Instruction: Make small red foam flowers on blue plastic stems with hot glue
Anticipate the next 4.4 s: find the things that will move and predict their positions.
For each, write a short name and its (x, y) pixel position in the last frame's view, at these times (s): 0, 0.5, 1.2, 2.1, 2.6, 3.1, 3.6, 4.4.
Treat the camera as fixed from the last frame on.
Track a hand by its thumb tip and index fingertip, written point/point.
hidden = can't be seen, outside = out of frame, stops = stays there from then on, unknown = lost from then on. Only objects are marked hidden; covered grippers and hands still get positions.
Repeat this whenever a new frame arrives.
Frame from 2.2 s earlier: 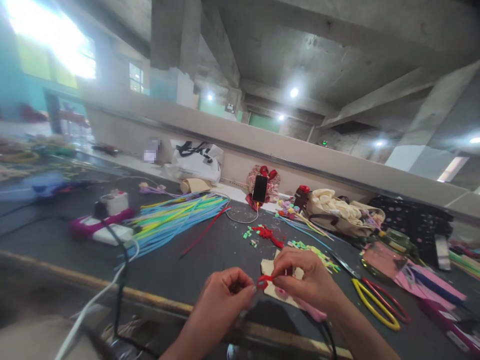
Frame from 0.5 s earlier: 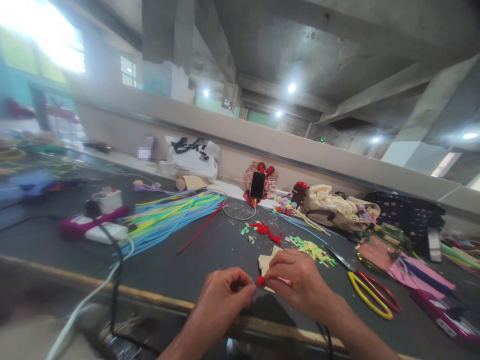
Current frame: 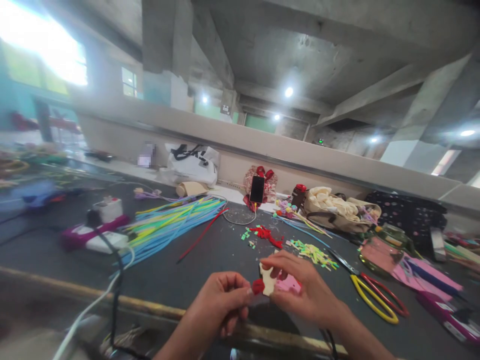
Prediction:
red foam flower on blue stem: (257, 287) (261, 295) (253, 278) (254, 278) (255, 277) (249, 277) (233, 262) (239, 269)
left hand: (256, 288)/(248, 298) (257, 297)/(251, 308) (254, 281)/(246, 292) (251, 282)/(244, 287) (251, 286)/(246, 289) (249, 274)/(246, 283) (232, 263)/(227, 265) (239, 270)/(234, 276)
right hand: (272, 296)/(260, 270) (259, 310)/(253, 296) (260, 315)/(252, 259) (255, 297)/(256, 261) (251, 287)/(249, 275) (246, 290)/(239, 279) (251, 272)/(251, 265) (244, 277)/(242, 278)

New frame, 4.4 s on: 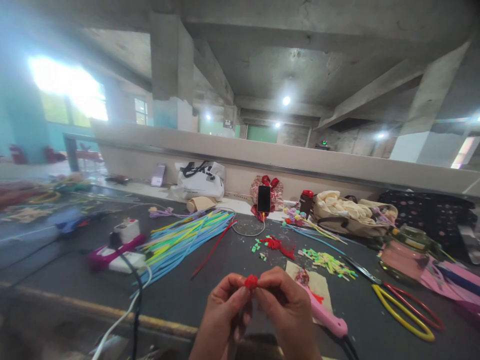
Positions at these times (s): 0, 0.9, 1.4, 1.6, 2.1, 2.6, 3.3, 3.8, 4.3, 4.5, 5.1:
red foam flower on blue stem: (251, 283) (249, 289) (246, 302) (254, 312) (261, 308) (244, 296) (241, 276) (257, 271) (248, 277) (248, 279) (255, 290)
left hand: (251, 284)/(246, 291) (248, 290)/(243, 295) (244, 297)/(248, 302) (253, 308)/(257, 307) (256, 305)/(256, 308) (244, 295)/(244, 307) (240, 279)/(232, 270) (247, 283)/(239, 265) (250, 287)/(251, 281) (252, 289)/(250, 285) (252, 300)/(253, 305)
right hand: (256, 291)/(255, 292) (254, 294)/(262, 300) (248, 325)/(248, 282) (252, 337)/(244, 299) (254, 324)/(250, 309) (250, 332)/(247, 281) (240, 303)/(238, 308) (251, 301)/(246, 315) (249, 309)/(243, 321) (249, 310)/(243, 323) (267, 309)/(261, 297)

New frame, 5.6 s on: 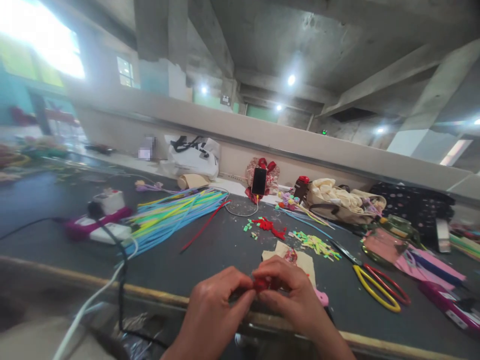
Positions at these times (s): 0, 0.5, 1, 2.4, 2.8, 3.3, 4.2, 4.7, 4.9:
red foam flower on blue stem: (259, 285) (258, 286) (258, 283) (234, 265) (235, 269) (235, 256) (225, 245) (228, 246) (229, 250)
left hand: (249, 291)/(254, 298) (251, 288)/(255, 297) (252, 284)/(255, 294) (232, 274)/(239, 264) (232, 271)/(237, 277) (229, 261)/(241, 250) (227, 253)/(226, 240) (221, 254)/(229, 240) (220, 258)/(227, 245)
right hand: (258, 298)/(253, 282) (259, 293)/(255, 287) (258, 288)/(255, 284) (255, 269)/(250, 269) (256, 265)/(253, 278) (250, 269)/(257, 286) (240, 261)/(239, 280) (226, 273)/(223, 282) (232, 273)/(228, 282)

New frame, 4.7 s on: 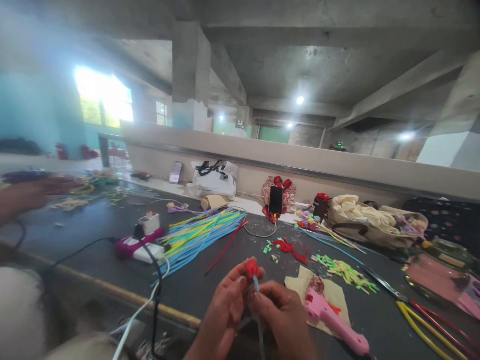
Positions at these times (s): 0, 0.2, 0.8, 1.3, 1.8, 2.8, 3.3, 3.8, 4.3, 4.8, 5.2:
red foam flower on blue stem: (252, 269) (253, 273) (249, 291) (262, 294) (276, 307) (278, 309) (273, 299) (274, 308) (280, 315) (282, 314) (284, 309)
left hand: (246, 276)/(252, 262) (245, 281)/(251, 267) (251, 303)/(259, 280) (268, 301)/(273, 309) (277, 316)/(283, 326) (274, 313)/(279, 327) (275, 308)/(278, 323) (272, 319)/(275, 333) (279, 323)/(277, 342) (279, 324)/(277, 339) (284, 325)/(274, 325)
right hand: (252, 298)/(249, 307) (258, 299)/(253, 308) (254, 316)/(251, 330) (259, 317)/(254, 325) (282, 330)/(278, 297) (276, 319)/(277, 313) (282, 317)/(275, 284) (279, 317)/(272, 307) (283, 335)/(272, 300) (279, 326)/(273, 318) (283, 319)/(277, 314)

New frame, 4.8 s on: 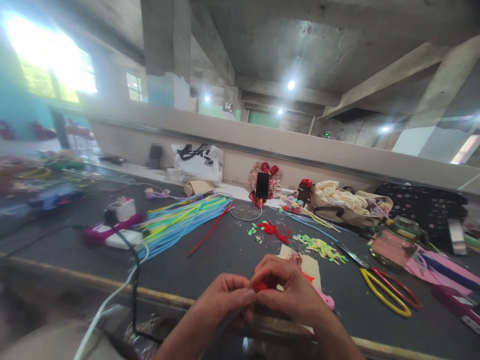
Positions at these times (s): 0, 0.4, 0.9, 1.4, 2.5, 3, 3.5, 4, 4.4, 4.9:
red foam flower on blue stem: (260, 287) (263, 282) (237, 252) (237, 250) (244, 264) (248, 271) (253, 274) (260, 281) (262, 283) (257, 278)
left hand: (257, 295)/(255, 308) (261, 296)/(253, 297) (238, 264)/(240, 267) (237, 264)/(236, 265) (246, 276)/(241, 279) (248, 282)/(243, 286) (249, 282)/(246, 290) (255, 289)/(250, 295) (258, 291)/(253, 300) (253, 285)/(250, 291)
right hand: (257, 297)/(252, 291) (262, 291)/(256, 287) (264, 268)/(263, 274) (254, 274)/(266, 295) (250, 291)/(246, 289) (263, 296)/(262, 304) (261, 277)/(261, 284) (257, 305)/(254, 272) (253, 299)/(252, 284) (259, 296)/(255, 272)

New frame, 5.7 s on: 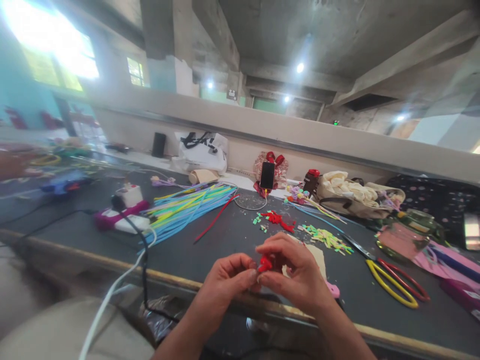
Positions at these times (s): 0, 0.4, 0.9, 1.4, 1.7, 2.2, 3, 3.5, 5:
red foam flower on blue stem: (265, 264) (267, 266) (262, 259) (254, 230) (250, 219) (241, 215) (276, 218) (264, 225) (243, 225)
left hand: (258, 272)/(255, 277) (259, 273)/(257, 279) (256, 264)/(253, 271) (251, 236)/(251, 237) (248, 225)/(245, 228) (240, 228)/(241, 229) (248, 235)/(249, 233) (257, 247)/(258, 249) (247, 239)/(241, 250)
right hand: (259, 276)/(257, 256) (261, 272)/(257, 266) (280, 256)/(269, 234) (291, 240)/(284, 240) (271, 265)/(278, 281) (240, 291)/(245, 312) (267, 241)/(261, 249) (261, 253)/(255, 266) (271, 220)/(271, 219)

